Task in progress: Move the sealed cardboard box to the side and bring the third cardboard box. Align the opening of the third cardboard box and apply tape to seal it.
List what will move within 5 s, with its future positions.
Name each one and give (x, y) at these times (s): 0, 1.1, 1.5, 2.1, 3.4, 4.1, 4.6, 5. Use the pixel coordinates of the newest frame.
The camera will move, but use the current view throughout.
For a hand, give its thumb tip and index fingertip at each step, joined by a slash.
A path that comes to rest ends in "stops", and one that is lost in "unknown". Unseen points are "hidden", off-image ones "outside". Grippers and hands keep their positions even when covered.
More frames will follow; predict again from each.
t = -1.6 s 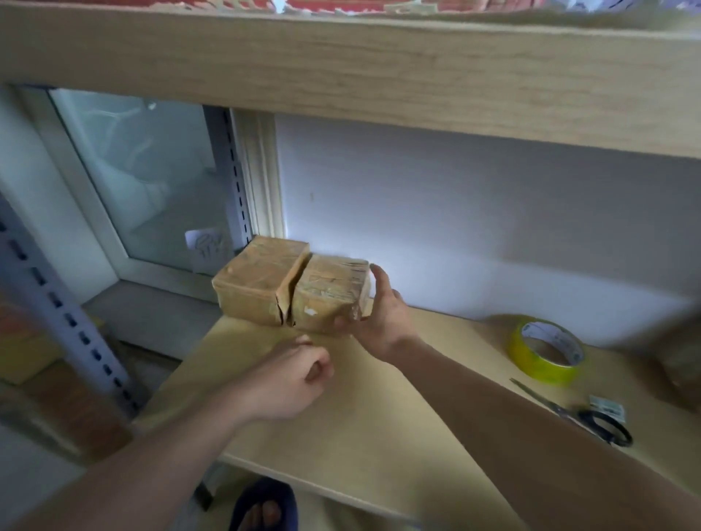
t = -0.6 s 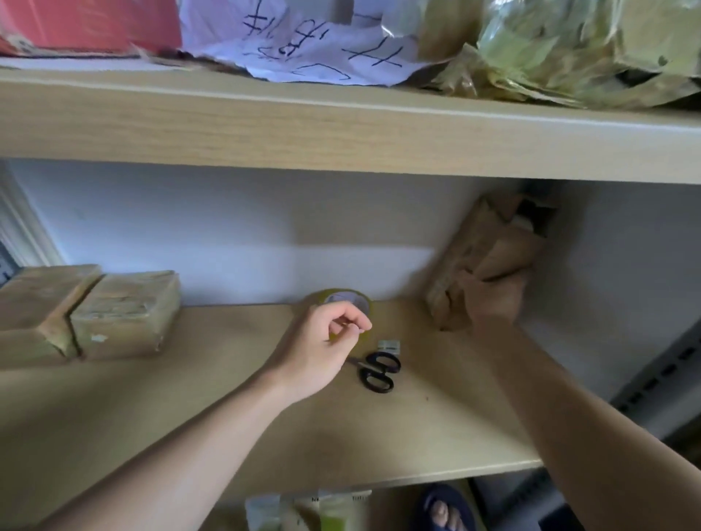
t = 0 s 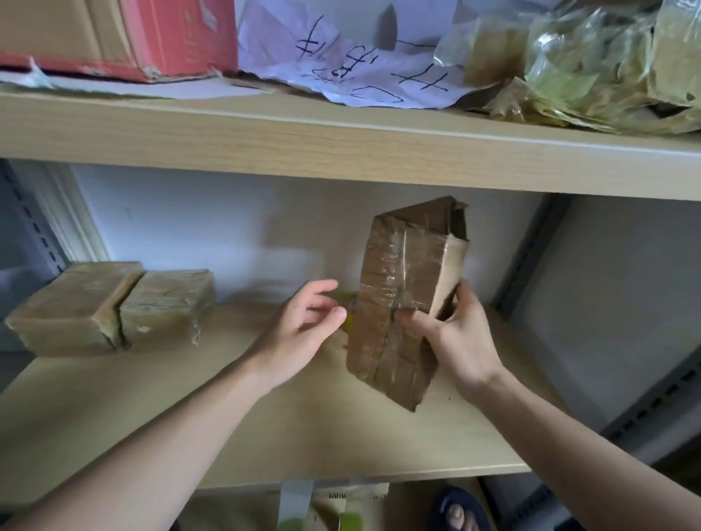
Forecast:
long brown cardboard box: (405, 298) (279, 299) (283, 303) (293, 298) (301, 357) stops
yellow tape roll: (348, 315) (348, 315) (348, 315) (348, 315) (367, 315) (375, 288) (335, 292) (334, 283)
left hand: (342, 310)/(342, 285) (282, 331)/(283, 317) (275, 331)/(275, 307) (303, 317)/(283, 263) (315, 380)/(320, 307) (319, 319)/(313, 279) (348, 315)/(312, 260) (337, 306)/(301, 250)
right hand: (399, 313)/(425, 285) (301, 353)/(319, 289) (282, 343)/(323, 283) (317, 329)/(325, 307) (407, 330)/(392, 309) (388, 307)/(388, 293) (353, 316)/(355, 301) (344, 313)/(349, 296)

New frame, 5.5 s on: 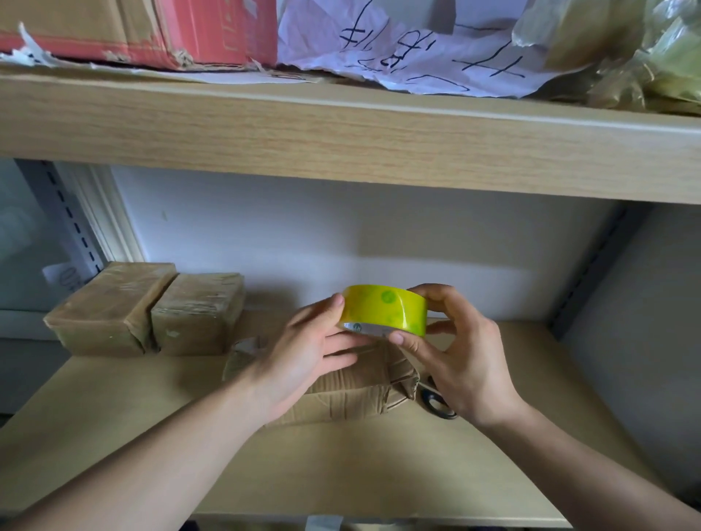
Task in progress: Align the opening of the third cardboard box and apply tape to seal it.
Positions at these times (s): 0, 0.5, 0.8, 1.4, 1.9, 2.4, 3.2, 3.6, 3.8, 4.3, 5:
yellow tape roll: (383, 311) (376, 320) (379, 337) (384, 344) (392, 340) (377, 324) (373, 322) (388, 314) (392, 309) (445, 319) (479, 357)
left hand: (350, 296)/(367, 301) (383, 321)/(367, 274) (373, 327)/(385, 312) (369, 348)/(387, 305) (365, 337)/(401, 304) (337, 297)/(349, 273) (356, 355)/(371, 367) (360, 296)/(377, 336) (407, 330)/(387, 324) (377, 362)/(375, 311) (367, 398)/(374, 388)
right hand: (391, 333)/(409, 298) (379, 341)/(393, 302) (387, 348)/(394, 311) (397, 348)/(401, 311) (383, 356)/(403, 319) (376, 358)/(381, 326) (377, 353)/(374, 330) (403, 327)/(400, 331) (429, 309)/(411, 308) (429, 316)/(461, 274) (445, 412)/(436, 416)

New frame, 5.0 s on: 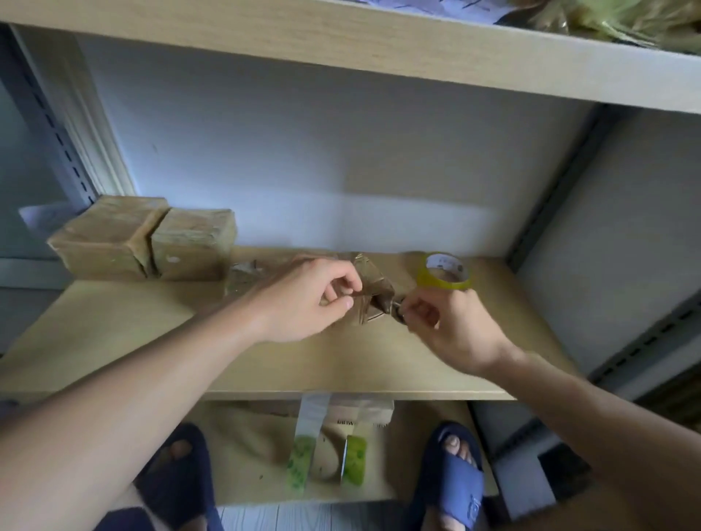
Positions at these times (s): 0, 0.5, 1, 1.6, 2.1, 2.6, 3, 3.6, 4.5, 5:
yellow-green tape roll with loose end: (354, 460) (355, 460) (355, 473) (342, 485) (371, 454) (349, 461) (359, 430) (357, 448) (359, 438) (359, 438)
black-handled scissors: (399, 311) (399, 311) (399, 311) (399, 311) (399, 311) (399, 311) (399, 311) (399, 311) (430, 320) (451, 361)
left hand: (352, 298)/(358, 291) (358, 335)/(366, 334) (368, 337)/(377, 340) (393, 340)/(385, 365) (381, 352)/(391, 335) (409, 347)/(403, 355) (384, 304)/(384, 310) (388, 298)/(386, 304) stops
right hand: (414, 313)/(407, 315) (375, 417)/(382, 418) (370, 405)/(355, 419) (363, 415)/(345, 399) (373, 404)/(361, 384) (387, 417)/(363, 377) (374, 382)/(361, 322) (358, 399)/(374, 323) (437, 320)/(447, 323) (460, 390)/(459, 356)

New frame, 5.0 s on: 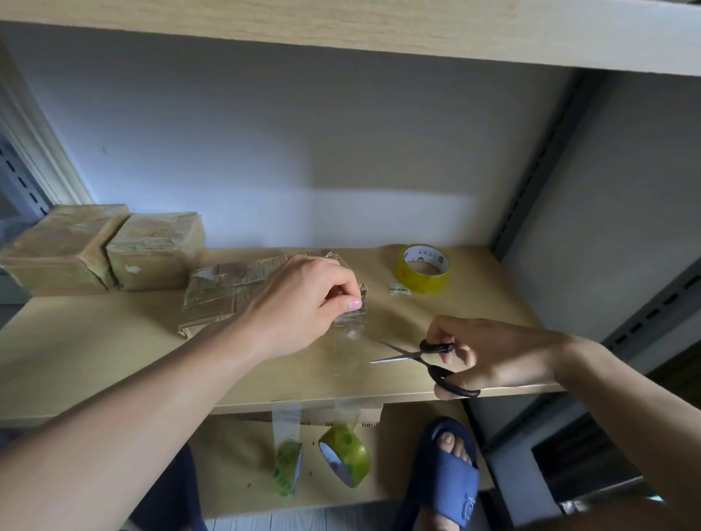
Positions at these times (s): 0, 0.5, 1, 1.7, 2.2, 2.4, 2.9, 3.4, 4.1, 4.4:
long brown cardboard box: (252, 287) (252, 287) (252, 287) (252, 287) (252, 287) (252, 287) (303, 262) (290, 227) (262, 217) (262, 216)
black-handled scissors: (425, 361) (392, 383) (391, 367) (399, 328) stops
strip of clear tape: hidden hidden (347, 320) (336, 282) (353, 248) (394, 244) (419, 240) (331, 151) hidden hidden
left hand: (358, 298)/(353, 306) (358, 299)/(355, 306) (354, 274)/(353, 286) (319, 245)/(321, 255) (321, 224)/(325, 224) (345, 230)/(320, 181) (334, 283)/(346, 208) (312, 258)/(287, 170) (284, 212)/(258, 154) (256, 161)/(260, 166)
right hand: (434, 393)/(434, 355) (398, 404)/(408, 373) (394, 379)/(410, 367) (410, 307)/(421, 324) (372, 250)/(374, 252) (408, 244)/(407, 253) (426, 225)/(443, 242) (338, 141)/(349, 156) (271, 172)/(289, 148) (271, 173)/(295, 142)

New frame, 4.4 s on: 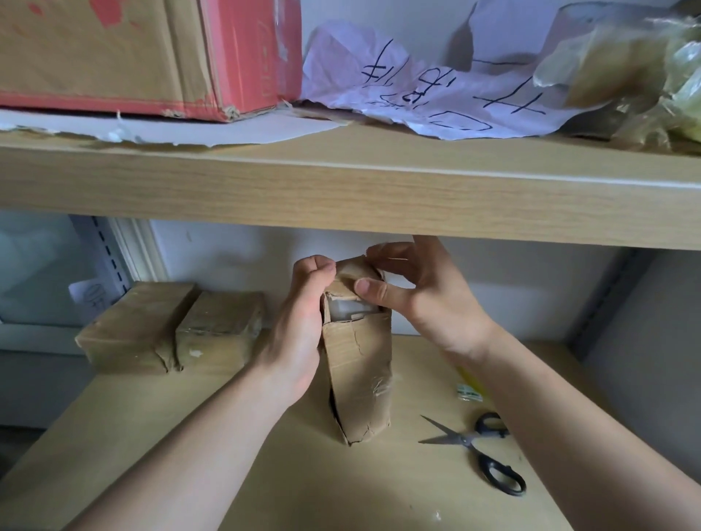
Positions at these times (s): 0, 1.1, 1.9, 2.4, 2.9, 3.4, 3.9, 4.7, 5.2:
long brown cardboard box: (358, 348) (352, 347) (369, 388) (364, 365) (363, 359) (366, 360) (377, 364) stops
strip of clear tape: hidden (423, 294) (388, 331) (378, 294) (379, 285) (366, 287) (377, 297) (373, 306) (378, 321)
left hand: (340, 268)/(342, 273) (318, 284)/(349, 292) (399, 333)/(383, 328) (373, 311)/(371, 322) (369, 317)/(364, 310) (368, 311)/(354, 335) (372, 316)/(355, 346) (379, 336)/(368, 355) (383, 341)/(369, 360)
right hand: (355, 283)/(381, 253) (439, 290)/(438, 301) (390, 326)/(384, 337) (388, 276)/(394, 278) (385, 256)/(385, 257) (378, 263)/(381, 267) (384, 260)/(388, 272) (374, 264)/(381, 272) (371, 269)/(385, 279)

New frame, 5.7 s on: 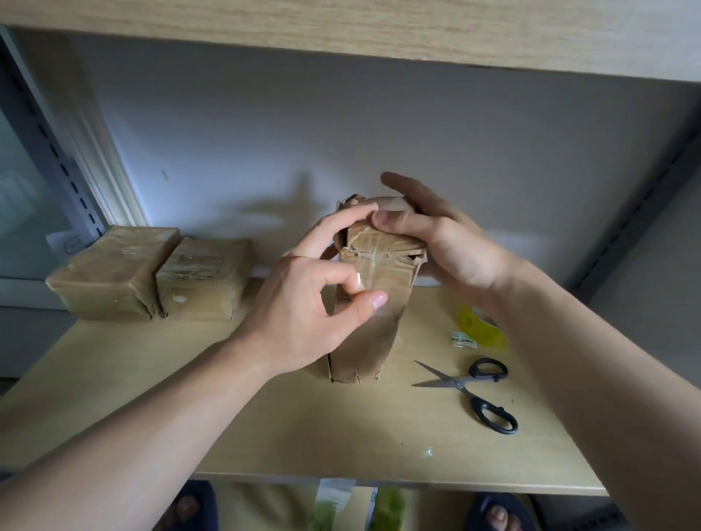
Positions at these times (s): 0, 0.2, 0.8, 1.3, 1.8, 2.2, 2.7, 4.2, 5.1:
long brown cardboard box: (372, 290) (375, 287) (377, 284) (366, 288) (353, 292) (353, 292) (365, 289) (346, 289) (337, 295)
strip of clear tape: (370, 257) (367, 260) (374, 253) (364, 254) (348, 246) (344, 256) (364, 273) hidden hidden
left hand: (378, 291)/(357, 313) (381, 294)/(355, 317) (376, 287)/(354, 315) (372, 326)/(325, 213) (369, 282)/(361, 198) (368, 311)/(323, 181) (380, 325)/(328, 181) (369, 346)/(329, 237) (374, 339)/(334, 257)
right hand: (368, 222)/(373, 181) (380, 220)/(377, 198) (389, 210)/(386, 201) (359, 215)/(359, 197) (354, 272)/(356, 197) (345, 265)/(345, 195) (354, 185)/(363, 220) (343, 209)/(352, 237) (345, 197)/(320, 248)

